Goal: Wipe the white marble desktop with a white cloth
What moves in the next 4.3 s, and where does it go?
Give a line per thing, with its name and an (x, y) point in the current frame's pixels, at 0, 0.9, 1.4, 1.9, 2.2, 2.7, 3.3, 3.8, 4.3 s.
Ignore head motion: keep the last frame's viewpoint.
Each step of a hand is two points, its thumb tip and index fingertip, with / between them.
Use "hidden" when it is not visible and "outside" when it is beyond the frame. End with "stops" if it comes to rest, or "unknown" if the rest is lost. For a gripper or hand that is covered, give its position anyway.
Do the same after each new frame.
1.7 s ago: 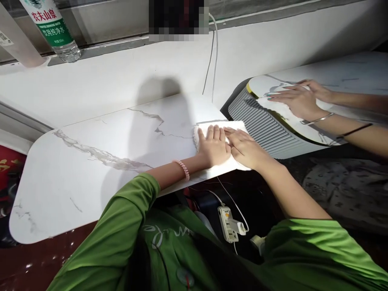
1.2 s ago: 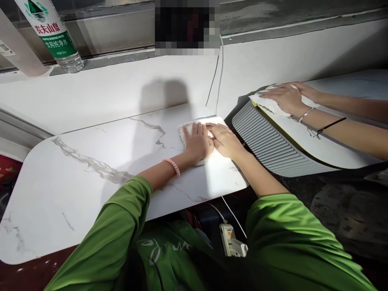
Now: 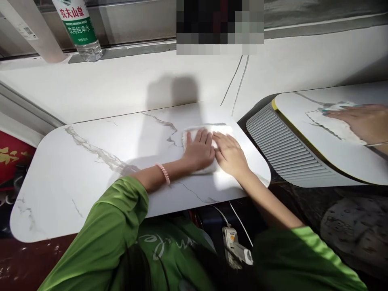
white cloth: (208, 148) (182, 126) (180, 119) (176, 151) (174, 183) (168, 161) (155, 121) (153, 138) (138, 188)
left hand: (213, 146)/(211, 134) (184, 121)/(185, 112) (180, 113)/(181, 105) (179, 147)/(178, 134) (176, 180)/(177, 162) (168, 158)/(168, 143) (154, 117)/(155, 109) (151, 136)/(151, 125) (136, 184)/(137, 167)
right hand: (215, 149)/(208, 135) (188, 122)/(182, 114) (186, 115)/(179, 108) (183, 148)/(177, 136) (179, 183)/(175, 165) (172, 159)/(167, 146) (159, 118)/(154, 112) (155, 137)/(151, 127) (139, 185)/(134, 171)

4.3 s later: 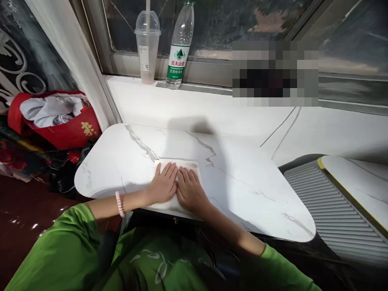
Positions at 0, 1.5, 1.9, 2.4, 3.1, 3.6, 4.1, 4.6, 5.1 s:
white cloth: (176, 187) (158, 193) (156, 151) (150, 137) (137, 180) (132, 133) (123, 146) (99, 176) (117, 141)
left hand: (176, 182)/(178, 169) (159, 192)/(162, 177) (154, 148)/(158, 141) (150, 135)/(152, 128) (136, 176)/(139, 163) (131, 130)/(135, 125) (122, 143)/(127, 135) (96, 173)/(101, 161) (117, 137)/(121, 131)
right hand: (178, 184)/(176, 171) (161, 194)/(160, 177) (156, 150)/(156, 142) (151, 137)/(152, 130) (136, 181)/(137, 165) (132, 132)/(134, 126) (123, 146)/(126, 136) (96, 178)/(99, 163) (117, 140)/(119, 133)

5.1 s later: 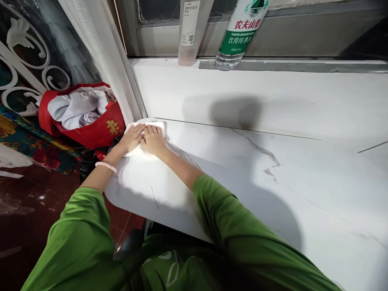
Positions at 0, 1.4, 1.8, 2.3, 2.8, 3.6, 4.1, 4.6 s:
white cloth: (143, 138) (154, 190) (162, 134) (170, 139) (192, 202) (193, 134) (232, 215) (223, 161)
left hand: (143, 134)/(147, 126) (154, 183)/(158, 168) (162, 131)/(166, 123) (170, 137)/(173, 128) (193, 198)/(198, 179) (194, 130)/(198, 121) (236, 211)/(235, 186) (226, 156)/(228, 143)
right hand: (143, 138)/(144, 129) (153, 190)/(155, 170) (163, 134)/(164, 125) (171, 140)/(172, 130) (194, 204)/(193, 182) (197, 134)/(195, 123) (236, 216)/(231, 191) (228, 161)/(226, 146)

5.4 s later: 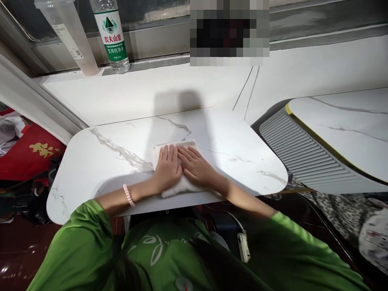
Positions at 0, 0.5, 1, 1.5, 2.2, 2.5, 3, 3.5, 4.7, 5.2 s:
white cloth: (179, 167) (185, 165) (171, 124) (191, 141) (210, 158) (191, 128) (188, 121) (232, 153) (217, 121) (216, 118)
left hand: (181, 163)/(176, 148) (183, 162)/(182, 147) (168, 122)/(169, 112) (189, 138)/(187, 126) (215, 156)/(212, 141) (190, 126)/(191, 116) (186, 119)/(186, 110) (240, 151)/(234, 136) (220, 116)/(218, 108) (218, 114)/(216, 106)
right hand: (182, 166)/(174, 152) (188, 162)/(187, 148) (172, 121)/(169, 114) (192, 139)/(188, 128) (216, 157)/(212, 143) (193, 127)/(190, 118) (191, 119)/(187, 112) (243, 151)/(232, 139) (224, 117)/(217, 109) (222, 115)/(215, 109)

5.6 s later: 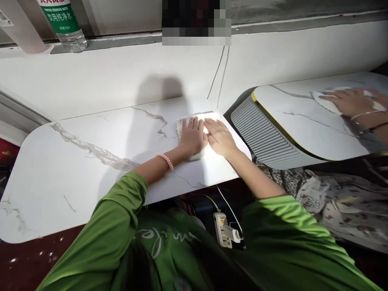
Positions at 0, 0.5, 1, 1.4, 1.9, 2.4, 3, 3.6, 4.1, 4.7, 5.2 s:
white cloth: (201, 136) (201, 158) (180, 120) (173, 110) (177, 141) (175, 170) (159, 129) (151, 116) (153, 158) (144, 158) (129, 121)
left hand: (203, 134)/(202, 121) (203, 158)/(201, 141) (181, 117)/(181, 108) (172, 105)/(173, 97) (177, 139)/(178, 126) (177, 167)/(177, 151) (156, 124)/(159, 114) (150, 114)/(149, 106) (151, 156)/(152, 142) (142, 155)/(144, 142) (125, 119)/(128, 111)
right hand: (208, 135)/(200, 122) (208, 157)/(199, 141) (185, 118)/(179, 109) (177, 105)/(172, 100) (179, 141)/(177, 128) (178, 169)/(176, 154) (161, 126)/(158, 116) (155, 113)/(150, 106) (154, 156)/(151, 143) (147, 155)/(142, 142) (131, 119)/(127, 111)

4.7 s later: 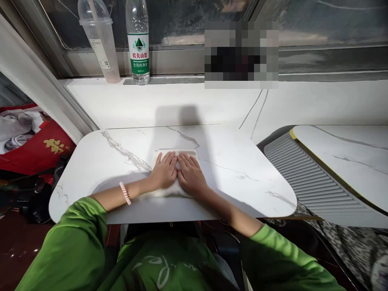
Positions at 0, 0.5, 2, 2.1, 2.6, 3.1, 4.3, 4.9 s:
white cloth: (176, 171) (164, 135) (144, 138) (143, 141) (141, 192) (123, 146) (79, 203) (100, 146)
left hand: (174, 167)/(178, 157) (162, 133)/(164, 127) (142, 137)/(144, 130) (142, 140)/(143, 133) (140, 190)/(141, 174) (121, 145)/(125, 136) (75, 202)/(80, 184) (98, 144)/(104, 137)
right hand: (180, 169)/(175, 156) (167, 134)/(164, 127) (146, 137)/(144, 130) (146, 139)/(143, 132) (142, 191)/(139, 174) (123, 145)/(124, 135) (75, 205)/(77, 185) (99, 144)/(101, 137)

